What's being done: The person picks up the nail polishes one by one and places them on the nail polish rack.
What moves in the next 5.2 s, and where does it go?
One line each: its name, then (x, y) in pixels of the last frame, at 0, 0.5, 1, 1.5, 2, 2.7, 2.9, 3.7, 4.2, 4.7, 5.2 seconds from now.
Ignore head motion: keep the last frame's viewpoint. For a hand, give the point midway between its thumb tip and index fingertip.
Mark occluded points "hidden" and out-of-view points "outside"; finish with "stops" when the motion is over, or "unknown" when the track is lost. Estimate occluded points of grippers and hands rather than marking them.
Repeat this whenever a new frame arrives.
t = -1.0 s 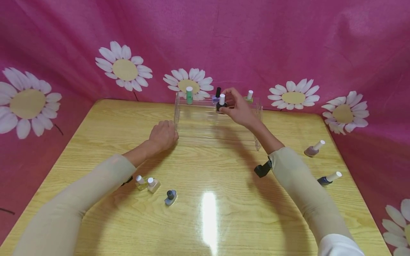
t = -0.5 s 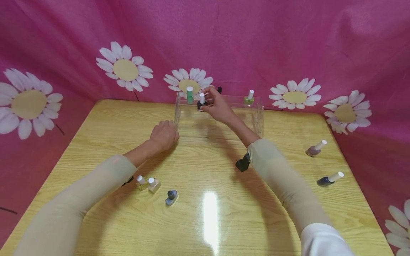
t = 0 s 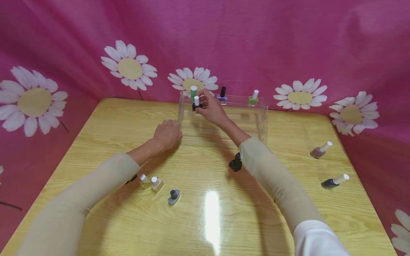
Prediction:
navy nail polish with tall white cap: (334, 182) (334, 182) (334, 182) (334, 182) (334, 182) (334, 182) (334, 182) (334, 182) (338, 181) (337, 181) (333, 172)
right hand: (199, 104) (197, 107) (196, 108) (201, 105) (227, 103) (295, 126) (309, 136) (331, 165) (324, 173) (329, 176) (326, 169)

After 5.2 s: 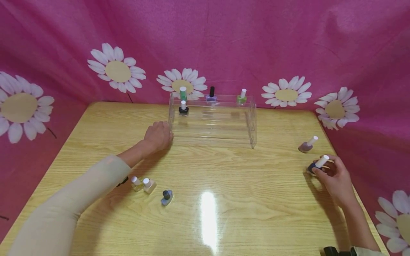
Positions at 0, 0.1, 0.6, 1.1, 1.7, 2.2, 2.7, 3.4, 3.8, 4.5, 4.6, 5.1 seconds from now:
navy nail polish with tall white cap: (318, 165) (315, 163) (290, 144) (262, 129) (233, 114) (221, 103) (215, 103) (211, 105) stops
right hand: (313, 163) (310, 160) (288, 141) (261, 127) (235, 112) (223, 101) (217, 102) (212, 106) (214, 106) (217, 105) (219, 105) (241, 104)

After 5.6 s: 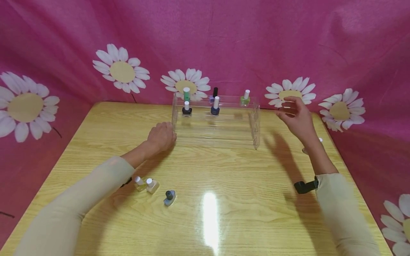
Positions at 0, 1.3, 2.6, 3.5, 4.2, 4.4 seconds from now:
mauve nail polish with white cap: hidden (312, 147) (297, 124) (260, 107) (249, 108) (248, 109)
right hand: (279, 108) (308, 143) (293, 124) (260, 107) (249, 108) (248, 109)

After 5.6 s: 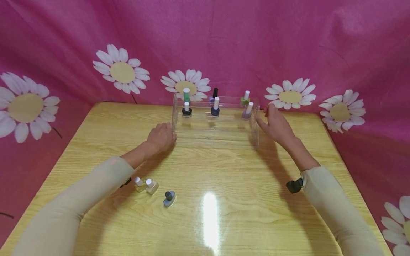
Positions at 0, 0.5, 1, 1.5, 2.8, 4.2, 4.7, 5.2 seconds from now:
yellow nail polish with white cap: (139, 184) (139, 184) (139, 184) (139, 184) (139, 184) (144, 167) (158, 137) (178, 123)
left hand: (175, 133) (175, 133) (175, 133) (175, 132) (142, 176) (148, 163) (163, 136) (181, 123)
right hand: (261, 117) (259, 137) (259, 139) stops

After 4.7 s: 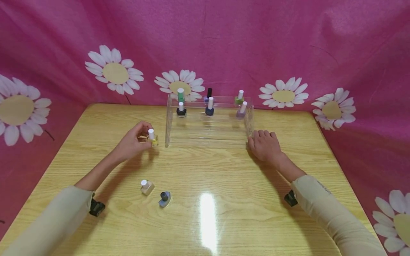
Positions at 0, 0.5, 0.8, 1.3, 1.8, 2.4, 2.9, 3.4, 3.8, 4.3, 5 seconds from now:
yellow nail polish with white cap: (152, 138) (172, 123) (178, 121) (182, 125) stops
beige nail polish with white cap: (147, 187) (147, 187) (147, 187) (147, 187) (147, 187) (147, 187) (147, 187) (146, 185) (148, 178) (154, 171) (182, 140)
left hand: (157, 137) (176, 123) (181, 121) (184, 123) (181, 123) (164, 141) (155, 173) (155, 180) (155, 174) (161, 168) (187, 140)

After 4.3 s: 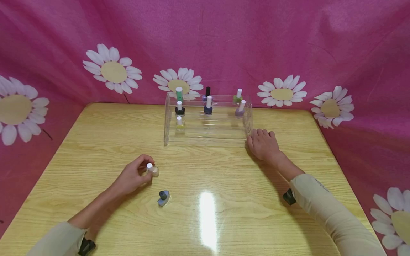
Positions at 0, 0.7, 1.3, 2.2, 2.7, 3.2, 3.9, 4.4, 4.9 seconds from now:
beige nail polish with white cap: (152, 170) (181, 139) (202, 126) (210, 122) stops
left hand: (159, 167) (186, 139) (206, 125) (214, 122) (213, 123) (212, 121) (193, 128) (176, 170) (176, 187)

